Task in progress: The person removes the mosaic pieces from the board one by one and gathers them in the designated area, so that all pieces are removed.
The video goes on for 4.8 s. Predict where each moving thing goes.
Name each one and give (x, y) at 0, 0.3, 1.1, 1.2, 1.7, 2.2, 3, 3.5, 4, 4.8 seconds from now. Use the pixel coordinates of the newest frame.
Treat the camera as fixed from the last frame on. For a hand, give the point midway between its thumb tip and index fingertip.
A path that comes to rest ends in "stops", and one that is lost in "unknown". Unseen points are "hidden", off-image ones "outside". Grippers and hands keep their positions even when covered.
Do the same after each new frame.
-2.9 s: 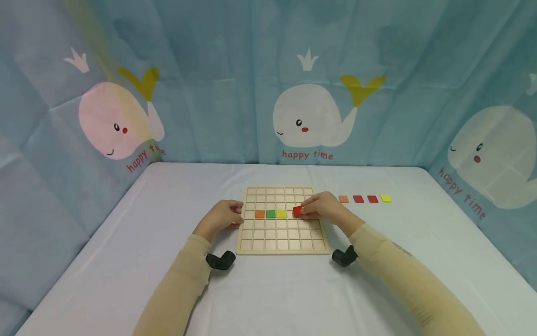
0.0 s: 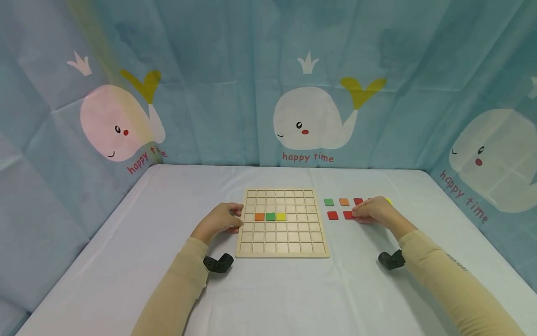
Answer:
yellow square mosaic tile: (281, 217) (281, 217) (281, 217) (281, 217) (281, 217) (281, 217) (280, 216) (286, 213) (303, 213) (335, 208)

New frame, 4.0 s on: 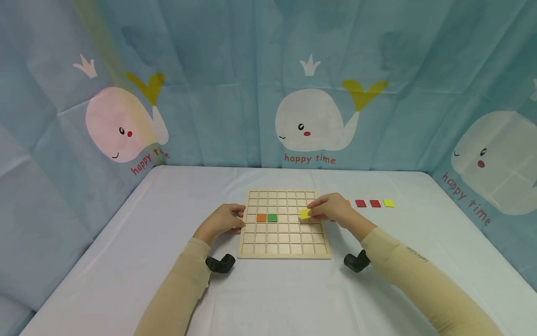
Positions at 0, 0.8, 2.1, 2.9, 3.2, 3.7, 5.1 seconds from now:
yellow square mosaic tile: (305, 214) (336, 209) (367, 215) stops
right hand: (303, 211) (335, 207) (366, 212) (368, 205) (344, 198) (305, 207) (271, 215)

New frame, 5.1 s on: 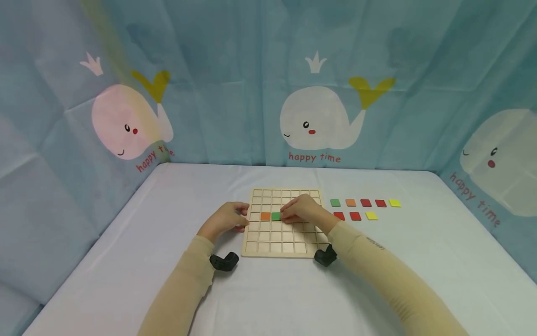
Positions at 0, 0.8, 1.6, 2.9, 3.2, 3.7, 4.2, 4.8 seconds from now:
green square mosaic tile: (276, 217) (276, 216) (278, 214) (311, 211) (321, 209) (347, 208) (367, 211) (386, 212)
right hand: (275, 214) (273, 214) (275, 211) (308, 207) (319, 206) (346, 206) (368, 207) (389, 209)

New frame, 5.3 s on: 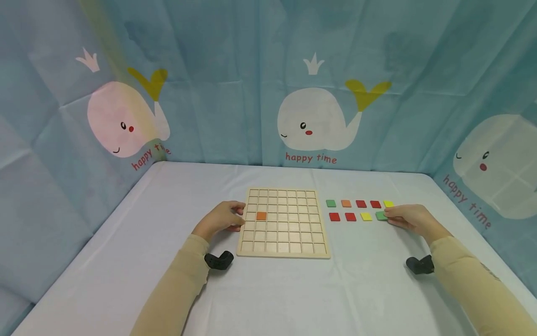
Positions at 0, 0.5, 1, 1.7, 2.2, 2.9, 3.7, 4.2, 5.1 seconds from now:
orange square mosaic tile: (261, 216) (261, 216) (261, 216) (261, 216) (261, 216) (261, 216) (261, 216) (261, 215) (275, 212)
right hand: (386, 213) (386, 213) (364, 202) (305, 209) (281, 215) (263, 217) (259, 217) (258, 214) (271, 210)

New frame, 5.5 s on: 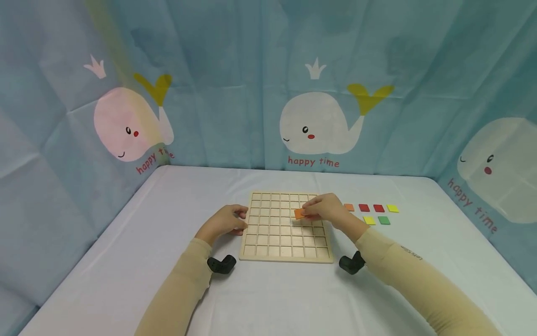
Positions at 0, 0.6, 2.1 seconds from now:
orange square mosaic tile: (300, 214) (333, 211) (392, 215)
right hand: (297, 210) (330, 207) (394, 210)

